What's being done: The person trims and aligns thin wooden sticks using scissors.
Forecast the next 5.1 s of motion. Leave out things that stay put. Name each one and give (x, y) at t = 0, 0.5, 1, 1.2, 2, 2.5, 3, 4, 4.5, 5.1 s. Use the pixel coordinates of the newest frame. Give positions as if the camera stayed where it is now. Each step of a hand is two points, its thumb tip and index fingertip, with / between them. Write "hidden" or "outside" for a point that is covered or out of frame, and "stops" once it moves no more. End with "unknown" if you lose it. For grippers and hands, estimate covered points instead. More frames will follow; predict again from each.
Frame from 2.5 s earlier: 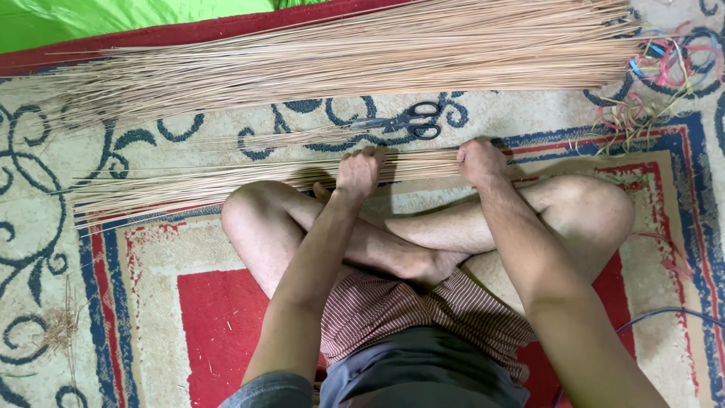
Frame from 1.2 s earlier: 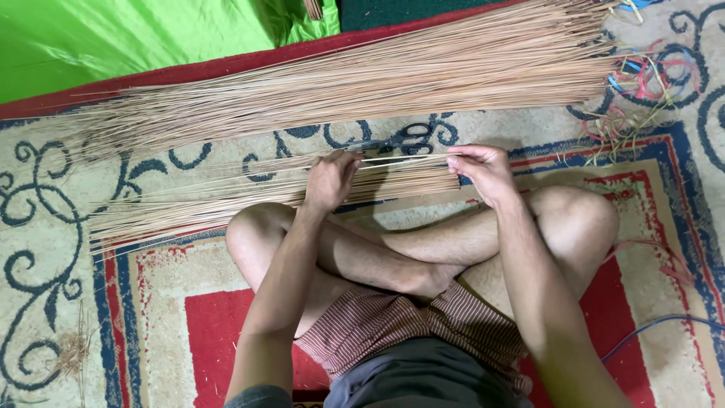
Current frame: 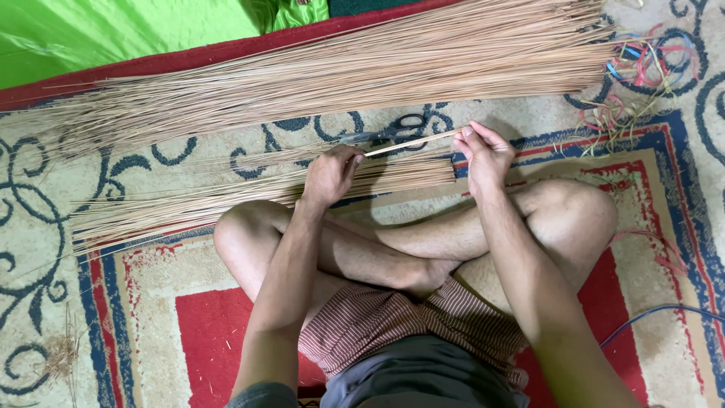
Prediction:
small bunch of thin wooden sticks: (289, 179) (287, 184) (285, 192) (285, 188) (309, 182) (353, 175) (390, 160) (431, 169) (480, 153) (519, 152)
left hand: (360, 158)/(363, 158) (364, 162)/(365, 160) (360, 167)/(366, 174) (363, 166)/(370, 170) (379, 177)/(380, 180) (373, 187)/(377, 185) (362, 166)/(362, 167) (376, 183)/(377, 184) (366, 171)/(365, 172) (364, 170)/(363, 170)
right hand: (465, 130)/(471, 121) (463, 129)/(472, 121) (470, 127)/(479, 120) (474, 131)/(483, 122) (426, 172)/(429, 173) (423, 183)/(420, 172) (445, 160)/(445, 161) (417, 180)/(417, 177) (447, 160)/(447, 161) (451, 157)/(451, 158)

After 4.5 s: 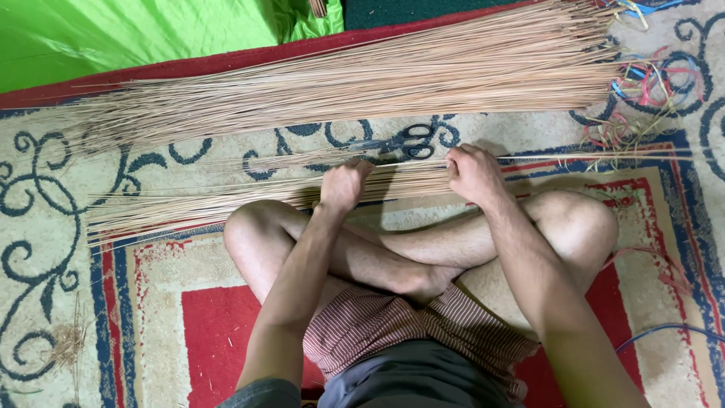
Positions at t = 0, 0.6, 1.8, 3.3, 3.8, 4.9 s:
black-handled scissors: (395, 143) (395, 143) (395, 143) (391, 138) (405, 135) (352, 137)
small bunch of thin wooden sticks: (481, 159) (519, 159) (525, 195) (450, 187) (471, 192) (472, 201)
left hand: (370, 172)/(368, 173) (368, 171)/(367, 171) (384, 178)/(386, 165) (352, 152)/(357, 141) (355, 153)/(360, 143) (366, 156)/(371, 146)
right hand: (449, 165)/(449, 165) (453, 162)/(453, 162) (424, 181)/(423, 182) (414, 150)/(413, 132) (427, 147)/(429, 134) (363, 155)/(384, 130)

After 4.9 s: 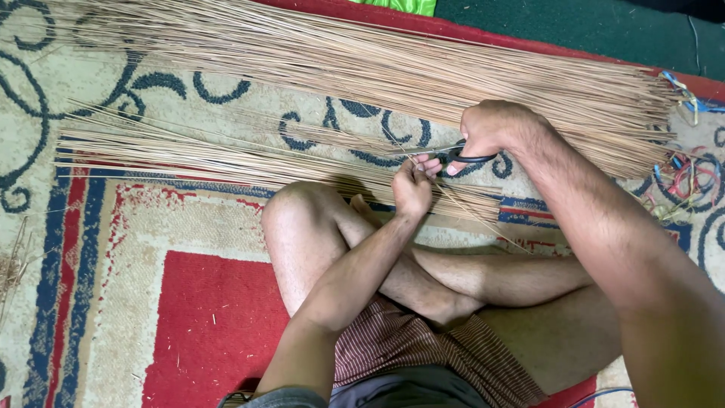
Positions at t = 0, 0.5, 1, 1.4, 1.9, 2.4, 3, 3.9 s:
black-handled scissors: (443, 151) (438, 151) (432, 152) (431, 152) (427, 156) (434, 155) (435, 156) (462, 142)
right hand: (449, 174)/(472, 153) (444, 173)/(465, 143) (441, 168)/(456, 142) (446, 162)/(457, 142) (448, 154)/(450, 142) (439, 169)/(454, 143) (439, 166)/(455, 144) (487, 161)/(485, 154)

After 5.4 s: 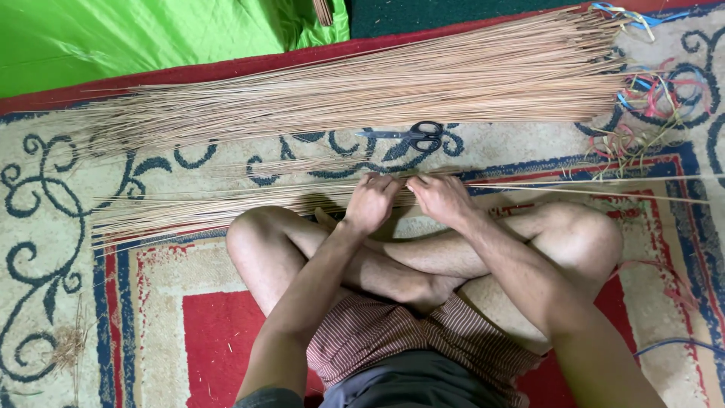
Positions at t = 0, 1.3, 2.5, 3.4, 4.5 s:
small bunch of thin wooden sticks: (532, 187) (454, 169) (341, 173) (277, 184) (287, 190)
left hand: (396, 189)/(398, 189) (374, 175)/(371, 173) (376, 176)/(371, 174) (368, 186)/(375, 187) (382, 190)/(380, 192)
right hand: (415, 189)/(416, 188) (442, 177)/(443, 178) (442, 177)/(441, 174) (449, 174)/(446, 177) (460, 183)/(454, 180)

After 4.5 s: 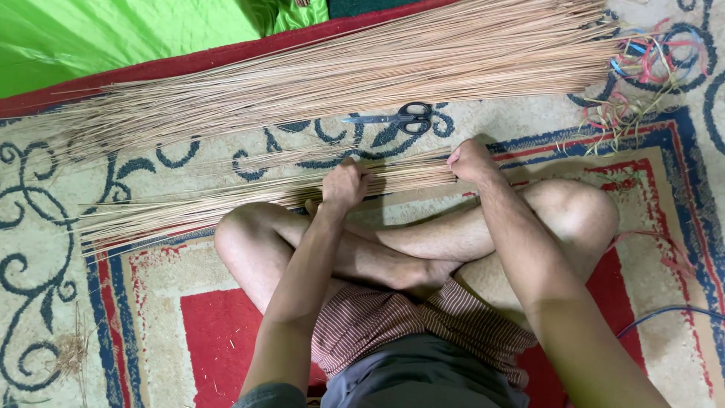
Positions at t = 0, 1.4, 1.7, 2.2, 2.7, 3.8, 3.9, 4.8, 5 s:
left hand: (369, 180)/(368, 181) (359, 178)/(360, 168) (360, 176)/(368, 168) (360, 177)/(362, 170) (361, 177)/(358, 170) (254, 113)/(258, 110) (251, 108)/(256, 104) (270, 115)/(273, 112) (287, 123)/(291, 122)
right hand: (449, 167)/(443, 164) (464, 154)/(453, 147) (462, 162)/(443, 154) (457, 160)/(446, 155) (451, 162)/(446, 153) (310, 143)/(314, 141) (323, 148)/(324, 144) (314, 123)/(314, 117) (313, 118)/(306, 100)

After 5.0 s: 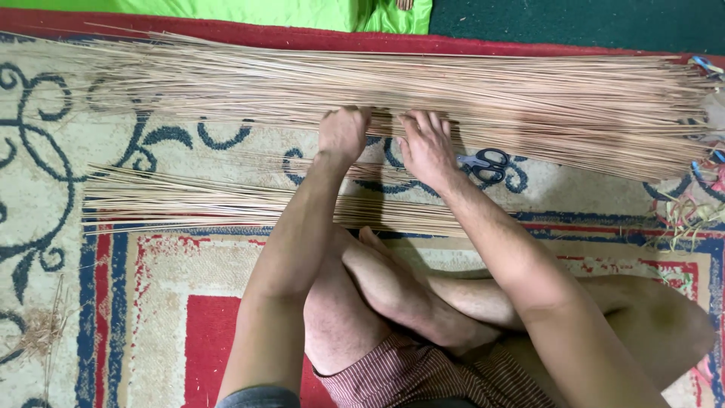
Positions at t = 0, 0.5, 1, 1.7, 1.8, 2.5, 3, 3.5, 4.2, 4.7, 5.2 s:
long thin wooden stick: hidden (434, 167) (519, 211) (474, 204) (459, 205) (407, 191) (309, 188) (284, 203) hidden hidden hidden
left hand: (363, 133)/(365, 132) (354, 167)/(354, 164) (454, 214)/(453, 211) (443, 216)/(439, 214) (433, 204)/(429, 202) (424, 201)/(420, 196) (440, 216)/(436, 209) (435, 214)/(433, 210) (428, 209)/(427, 206) (405, 211)/(407, 208) (421, 209)/(421, 205)
right hand: (402, 140)/(401, 120) (491, 180)/(489, 180) (501, 216)/(502, 214) (491, 225)/(492, 221) (503, 218)/(504, 215) (508, 216)/(506, 214) (489, 228)/(487, 227) (504, 222)/(502, 220) (520, 217)/(514, 220) (516, 219)/(509, 220) (524, 226)/(521, 227)

